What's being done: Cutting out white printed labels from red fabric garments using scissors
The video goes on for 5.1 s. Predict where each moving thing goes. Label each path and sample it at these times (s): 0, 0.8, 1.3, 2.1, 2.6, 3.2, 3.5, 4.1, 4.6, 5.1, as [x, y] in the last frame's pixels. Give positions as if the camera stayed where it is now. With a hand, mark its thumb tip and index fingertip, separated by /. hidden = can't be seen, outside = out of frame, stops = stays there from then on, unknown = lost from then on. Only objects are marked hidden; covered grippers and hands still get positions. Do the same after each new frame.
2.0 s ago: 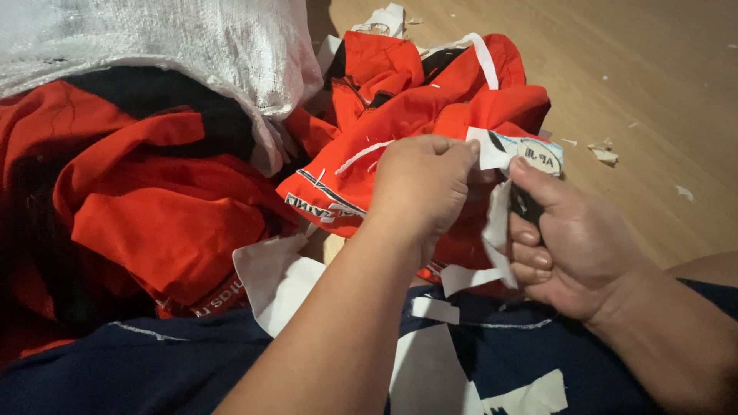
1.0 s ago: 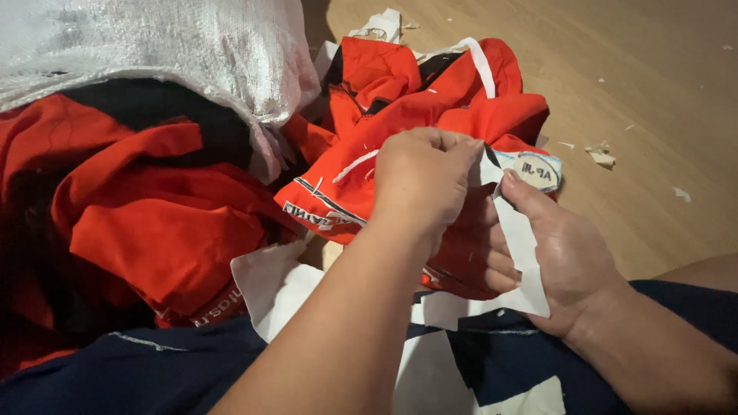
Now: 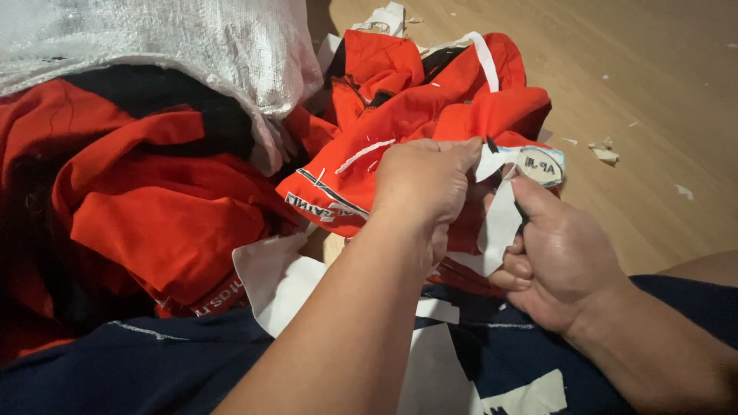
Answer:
red garment with white labels: [432, 123] [439, 117] [435, 108] [438, 116] [436, 115] [439, 110] [439, 112] [440, 115] [437, 116] [443, 123]
black thread snips: [514, 196] [579, 148] [541, 135] [534, 159] [531, 175] [520, 171] [534, 149] [521, 156] [545, 148] [541, 127]
long white backing strip: [499, 228] [533, 314] stops
left hand: [484, 138]/[489, 152] [541, 136]/[478, 137] [478, 154]/[486, 154] [498, 159]/[496, 174] [505, 186]/[477, 201] [502, 185]/[465, 196] [497, 164]/[488, 163] [502, 159]/[502, 163] [459, 128]/[458, 129] [418, 104]/[450, 108]
right hand: [507, 171]/[498, 209] [584, 127]/[560, 164] [552, 153]/[549, 153] [540, 169]/[536, 167] [533, 181]/[547, 202] [540, 177]/[534, 189] [550, 159]/[541, 163] [537, 166]/[533, 172] [556, 134]/[523, 191] [506, 154]/[517, 168]

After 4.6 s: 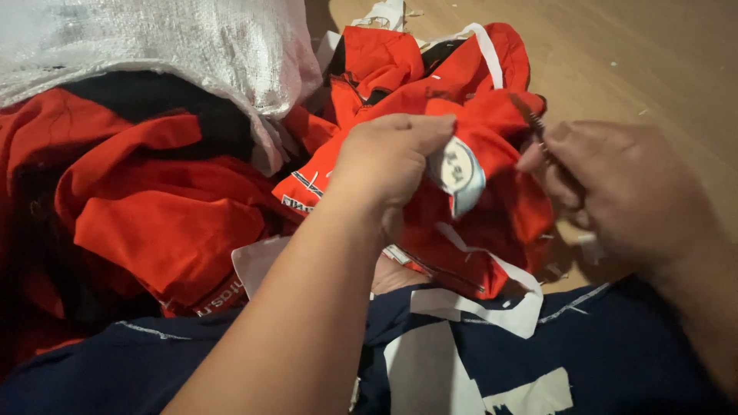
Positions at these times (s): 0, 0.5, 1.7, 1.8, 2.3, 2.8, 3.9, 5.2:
red garment with white labels: [432, 111] [438, 118] [441, 128] [440, 128] [440, 132] [441, 129] [438, 128] [433, 126]
black thread snips: [544, 141] [539, 119] [537, 135] [532, 136] [517, 158] [535, 150] [554, 137] [524, 165]
left hand: [455, 122]/[455, 123] [412, 100]/[445, 102] [494, 159]/[411, 103] [484, 168]/[411, 97] [476, 176]/[415, 97] [485, 157]/[394, 146] [499, 155]/[424, 124] [457, 162]/[389, 148]
right hand: [554, 126]/[522, 185] [504, 148]/[515, 162] [506, 153]/[497, 138] [501, 155]/[495, 141] [493, 180]/[493, 186] [512, 177]/[505, 196] [537, 144]/[567, 187] [511, 176]/[513, 158]

